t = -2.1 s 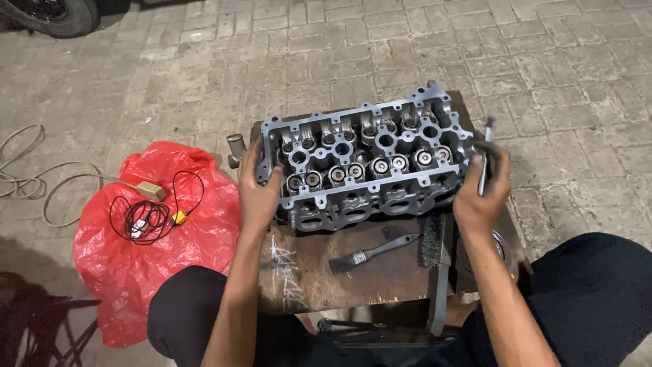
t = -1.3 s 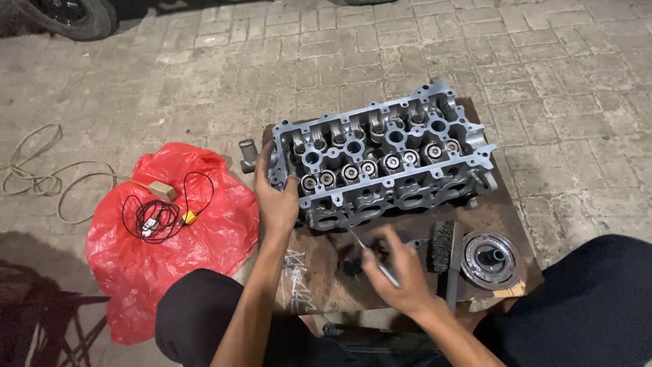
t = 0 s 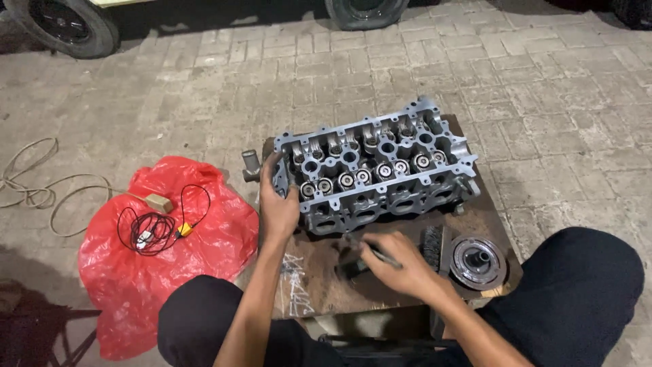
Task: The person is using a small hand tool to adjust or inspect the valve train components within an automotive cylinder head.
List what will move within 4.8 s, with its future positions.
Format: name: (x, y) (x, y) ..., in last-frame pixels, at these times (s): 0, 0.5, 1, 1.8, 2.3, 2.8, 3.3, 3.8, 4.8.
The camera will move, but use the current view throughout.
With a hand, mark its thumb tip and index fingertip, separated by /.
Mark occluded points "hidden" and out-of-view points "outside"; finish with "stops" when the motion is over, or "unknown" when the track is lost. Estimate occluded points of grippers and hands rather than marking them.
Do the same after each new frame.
thin metal scraper tool: (377, 254) (360, 259) (370, 268) (364, 253) (362, 264) (351, 255) (367, 266) (353, 266) (364, 260)
left hand: (295, 190)/(280, 152) (292, 189)/(279, 154) (293, 190)/(277, 154) (264, 166)/(235, 174) (263, 166)/(244, 169) (257, 166)/(242, 168) (255, 170)/(236, 176) (254, 171)/(233, 181) (253, 180)/(242, 179)
right hand: (362, 247)/(364, 247) (355, 244)/(363, 245) (360, 264)/(359, 269) (351, 242)/(358, 257) (350, 250)/(352, 251) (346, 252)/(361, 264) (355, 251)/(355, 254) (347, 249)/(354, 251) (349, 240)/(351, 263)

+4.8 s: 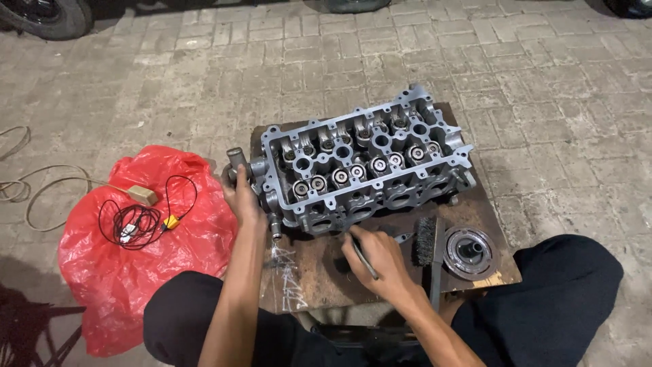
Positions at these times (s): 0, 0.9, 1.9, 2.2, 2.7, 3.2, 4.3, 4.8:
thin metal scraper tool: (362, 255) (360, 254) (358, 246) (375, 264) (363, 260) stops
left hand: (243, 172)/(232, 172) (242, 165)/(230, 166) (245, 165)/(231, 162) stops
right hand: (346, 235)/(348, 258) (343, 234)/(349, 251) (348, 232)/(351, 248) (361, 250)/(361, 257) (352, 249)/(355, 251) (344, 241)/(342, 244) (346, 232)/(347, 250) (350, 228)/(347, 247)

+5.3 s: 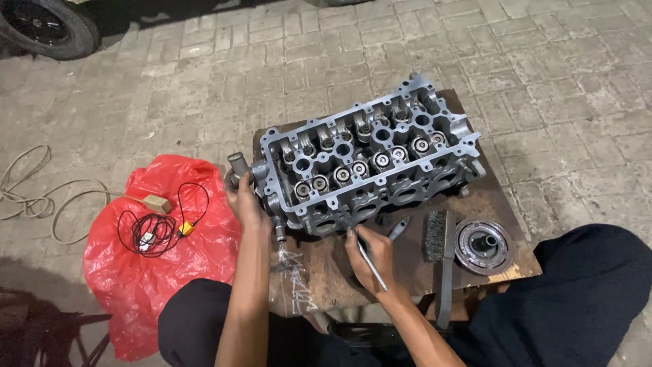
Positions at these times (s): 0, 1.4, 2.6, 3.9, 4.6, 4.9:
thin metal scraper tool: (368, 262) (364, 255) (408, 276) (297, 166) (281, 156) (305, 161)
dark-handled paintbrush: (388, 242) (388, 242) (388, 242) (376, 251) (390, 248) (374, 258)
left hand: (250, 174)/(233, 172) (248, 174)/(231, 173) (370, 292)/(364, 261) (310, 199)/(300, 184) (288, 184)/(290, 173) (298, 191)/(309, 183)
right hand: (352, 227)/(351, 251) (349, 237)/(356, 260) (385, 249)/(380, 252) (370, 253)/(381, 240) (392, 246)/(386, 241) (366, 260)/(366, 249)

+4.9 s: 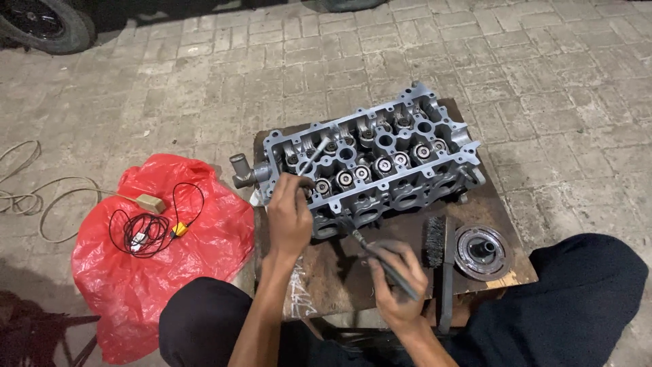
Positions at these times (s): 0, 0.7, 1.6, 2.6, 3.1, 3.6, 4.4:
dark-handled paintbrush: (377, 258) (369, 254) (381, 261) (391, 218) (377, 219) (378, 233) (377, 263)
right hand: (368, 260)/(368, 249) (359, 254)/(359, 250) (374, 262)/(371, 255) (380, 208)/(376, 218) (364, 210)/(366, 217) (366, 229)/(368, 236) (367, 264)/(369, 261)

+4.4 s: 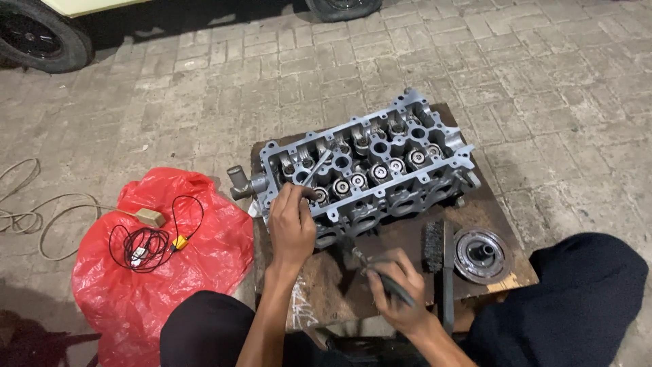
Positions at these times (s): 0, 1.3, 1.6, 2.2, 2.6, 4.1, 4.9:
dark-handled paintbrush: (376, 272) (374, 263) (372, 263) (386, 261) (386, 244) (380, 268) (376, 261)
right hand: (366, 273)/(368, 270) (366, 266)/(365, 261) (367, 265)/(366, 262) (398, 258)/(381, 251) (374, 245)/(375, 240) (365, 262)/(369, 257) (363, 260)/(369, 259)

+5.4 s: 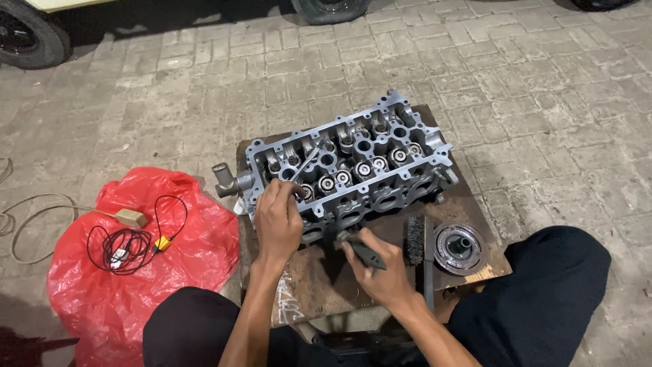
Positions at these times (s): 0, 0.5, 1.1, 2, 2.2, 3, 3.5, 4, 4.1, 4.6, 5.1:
thin metal scraper tool: (302, 168) (302, 169) (302, 168) (361, 229) (406, 252) (359, 260) (357, 261) (359, 258) (359, 259) (362, 260) (369, 269)
dark-handled paintbrush: (359, 250) (358, 251) (363, 261) (402, 230) (376, 220) stops
left hand: (289, 199)/(299, 193) (291, 198)/(299, 193) (292, 198)/(300, 193) (365, 235)/(373, 221) (410, 283)/(418, 271) (280, 202)/(268, 183) (283, 201)/(271, 181) stops
right hand: (344, 249)/(348, 247) (347, 249)/(353, 252) (353, 261)/(359, 266) (413, 239)/(436, 196) (408, 280)/(396, 228) (348, 255)/(347, 242) (345, 252)/(343, 246) (347, 250)/(343, 245) (352, 257)/(345, 255) (349, 254)/(343, 244) (358, 264)/(353, 261)

